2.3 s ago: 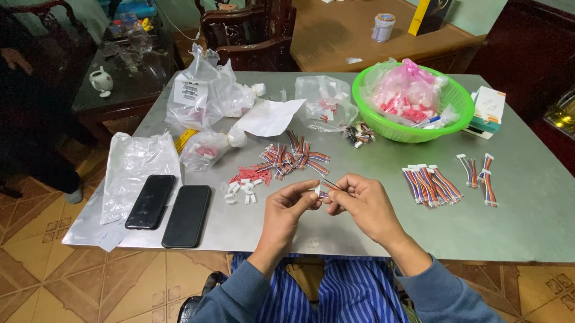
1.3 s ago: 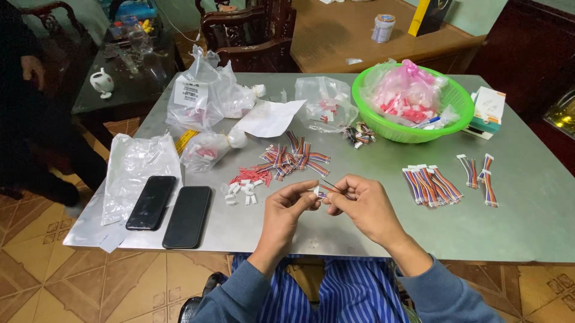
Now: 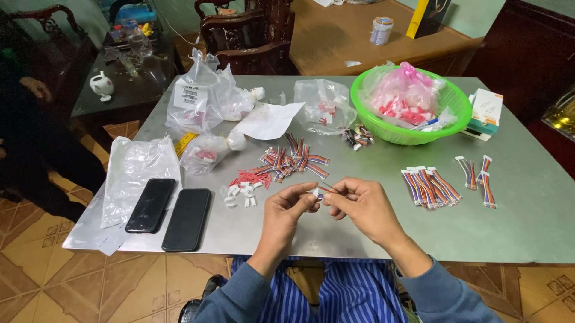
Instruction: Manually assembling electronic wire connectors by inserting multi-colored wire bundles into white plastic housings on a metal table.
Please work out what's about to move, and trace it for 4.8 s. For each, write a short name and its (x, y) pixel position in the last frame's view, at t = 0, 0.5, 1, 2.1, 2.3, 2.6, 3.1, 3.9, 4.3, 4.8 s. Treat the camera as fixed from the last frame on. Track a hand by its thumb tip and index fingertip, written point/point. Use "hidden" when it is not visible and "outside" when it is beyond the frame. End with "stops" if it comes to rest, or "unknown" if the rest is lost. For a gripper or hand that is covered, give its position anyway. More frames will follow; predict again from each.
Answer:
multi-colored wire bundle with white connector: (322, 195) (322, 194) (321, 195) (320, 198) (325, 206) stops
right hand: (327, 199)/(324, 201) (328, 196)/(325, 199) (328, 198)/(324, 201) (322, 203)/(319, 205) (333, 182)/(324, 200) (323, 205)/(322, 205) (326, 196)/(326, 199) (328, 193)/(322, 196) (320, 197)/(320, 198) (324, 195)/(325, 195)

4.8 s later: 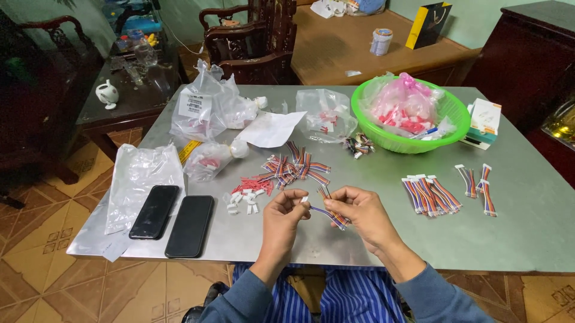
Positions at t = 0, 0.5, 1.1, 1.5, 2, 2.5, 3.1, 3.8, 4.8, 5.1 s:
multi-colored wire bundle with white connector: (327, 214) (328, 214) (321, 204) (325, 204) (326, 205) (326, 205) (325, 204) stops
left hand: (309, 204)/(307, 193) (311, 206)/(310, 195) (314, 203)/(311, 196) (319, 205)/(315, 198) (322, 211)/(317, 195) (323, 212)/(318, 195) (320, 210)/(318, 194) (315, 206)/(313, 193) stops
right hand: (325, 203)/(326, 203) (323, 201)/(323, 201) (322, 203)/(322, 208) (330, 204)/(329, 209) (334, 207)/(332, 209) (333, 208)/(333, 212) (331, 205)/(331, 208) (327, 202)/(327, 206) stops

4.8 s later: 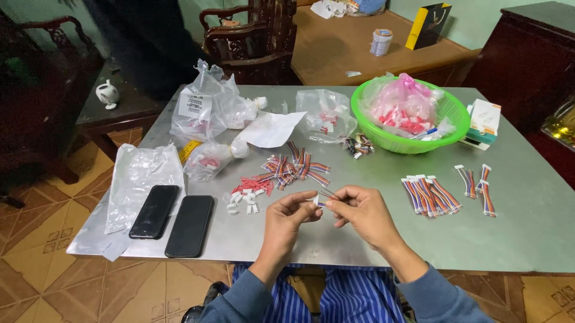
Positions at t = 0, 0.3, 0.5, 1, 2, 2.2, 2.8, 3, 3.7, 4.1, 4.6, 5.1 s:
multi-colored wire bundle with white connector: (323, 202) (322, 201) (321, 202) (320, 202) (322, 202) (321, 202) (326, 213) (328, 213) (329, 212) (328, 213) (323, 208) (322, 206)

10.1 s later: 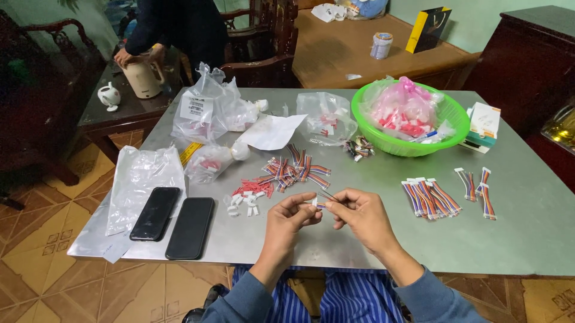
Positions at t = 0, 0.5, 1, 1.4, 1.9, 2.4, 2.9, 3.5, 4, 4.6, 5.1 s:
multi-colored wire bundle with white connector: (322, 205) (321, 204) (321, 204) (321, 203) (320, 203) (321, 204) (321, 206) (327, 214) stops
right hand: (327, 205)/(324, 205) (330, 207)/(327, 206) (329, 206)/(325, 205) (328, 209)/(325, 208) (329, 208)/(324, 211) (327, 207)/(326, 213) (317, 212)/(317, 215) (328, 201)/(330, 209) (323, 206)/(326, 212) (328, 201)/(329, 207) (320, 206)/(321, 208)

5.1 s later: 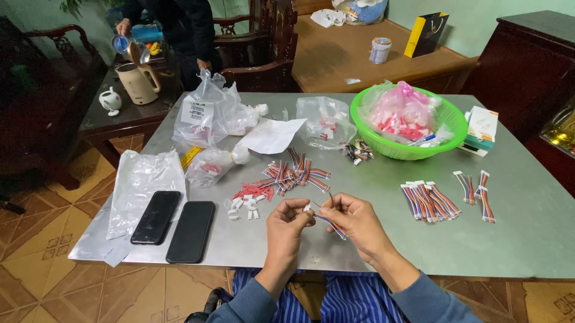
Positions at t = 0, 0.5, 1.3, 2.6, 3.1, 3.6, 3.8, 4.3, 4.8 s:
multi-colored wire bundle with white connector: (327, 220) (324, 218) (320, 211) (319, 211) (318, 211) (321, 213) stops

